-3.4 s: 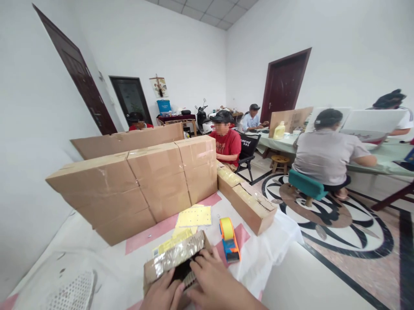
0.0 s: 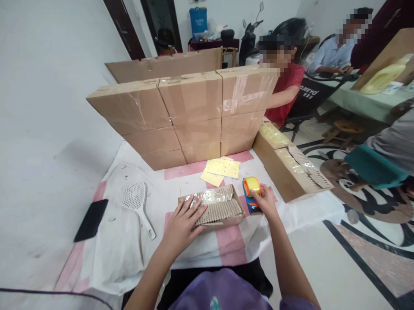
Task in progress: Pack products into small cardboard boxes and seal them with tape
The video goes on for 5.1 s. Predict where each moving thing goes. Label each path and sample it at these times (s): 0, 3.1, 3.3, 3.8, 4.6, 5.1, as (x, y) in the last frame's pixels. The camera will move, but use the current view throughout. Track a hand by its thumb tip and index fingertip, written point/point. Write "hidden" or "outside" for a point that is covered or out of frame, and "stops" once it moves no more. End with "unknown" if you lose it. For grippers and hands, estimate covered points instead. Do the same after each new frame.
small cardboard box with corrugated flap: (212, 208) (204, 212) stops
strip of clear tape: hidden hidden hidden (219, 225) (214, 216) (211, 212)
right hand: (251, 189)/(253, 185) (222, 237)/(220, 234) (218, 235)/(215, 233) (225, 225)/(212, 232) (216, 207)/(216, 214) (213, 198)/(214, 205)

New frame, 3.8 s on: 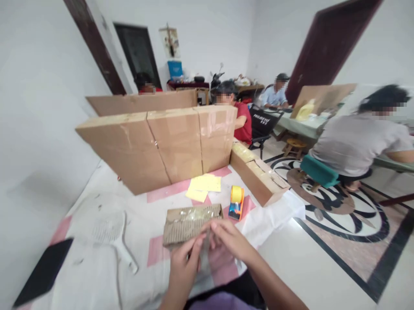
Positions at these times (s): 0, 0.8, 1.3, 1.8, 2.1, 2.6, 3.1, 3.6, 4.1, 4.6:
small cardboard box with corrugated flap: (191, 226) (191, 226) (191, 226) (194, 224) (192, 222) (192, 222) (194, 226) (194, 226) (194, 230) (198, 231)
strip of clear tape: (206, 229) (201, 222) (198, 221) (196, 215) (195, 214) (191, 217) (193, 221) (194, 222) (196, 228) (199, 230)
left hand: (201, 240)/(206, 238) (199, 229)/(205, 229) (195, 234)/(185, 221) (191, 231)/(190, 222) (193, 230)/(189, 223) (182, 236)/(184, 224) (195, 244)/(199, 230) (193, 243)/(197, 230) (189, 248)/(192, 238) (191, 250)/(194, 236)
right hand: (210, 223)/(201, 236) (202, 211)/(202, 218) (199, 206)/(200, 213) (200, 200)/(199, 205) (199, 201)/(200, 207) (196, 205)/(197, 211) (196, 208)/(196, 211) (198, 208)/(200, 209) (210, 209)/(214, 209) (218, 210)/(214, 217)

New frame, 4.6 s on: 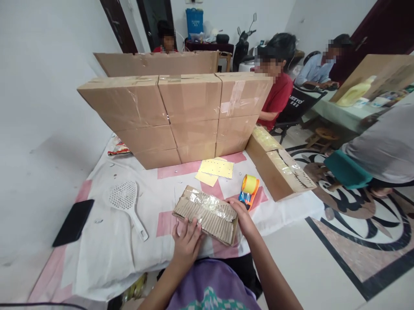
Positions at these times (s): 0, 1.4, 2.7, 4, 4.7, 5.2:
small cardboard box with corrugated flap: (206, 216) (342, 259) (289, 175) hidden hidden (284, 169)
small taped cardboard box: hidden hidden hidden (132, 128) (88, 151) (177, 202)
red and clear snack packet: (119, 148) (119, 148) (119, 148) hidden (38, 166) (152, 217)
strip of clear tape: (208, 216) (343, 251) (294, 168) hidden hidden hidden
left hand: (198, 233)/(202, 222) (302, 216)/(299, 200) (217, 216)/(216, 219) unknown
right hand: (230, 201)/(225, 206) (319, 281)/(353, 282) (286, 190)/(303, 182) (119, 141)/(126, 130) (64, 178)/(64, 179) (175, 239)/(165, 242)

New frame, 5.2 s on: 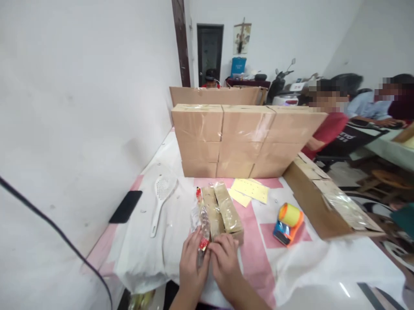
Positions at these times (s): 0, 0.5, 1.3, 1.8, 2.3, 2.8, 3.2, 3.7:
small taped cardboard box: (222, 213) (243, 223) (242, 217) (246, 213) (240, 216) (243, 217) stops
red and clear snack packet: (201, 220) (212, 213) (223, 190) stops
left hand: (204, 250)/(202, 234) (197, 222)/(196, 212) (233, 226)/(230, 221) (234, 224)/(235, 223) (231, 233)/(238, 229) (232, 230)/(237, 233) (235, 226)/(239, 230) (235, 222)/(236, 226)
right hand: (217, 250)/(208, 249) (256, 246)/(257, 231) (261, 221)/(258, 207) (259, 223)/(256, 217) (253, 233)/(248, 232) (264, 236)/(259, 233) (263, 247)/(260, 244) (263, 254)/(258, 250)

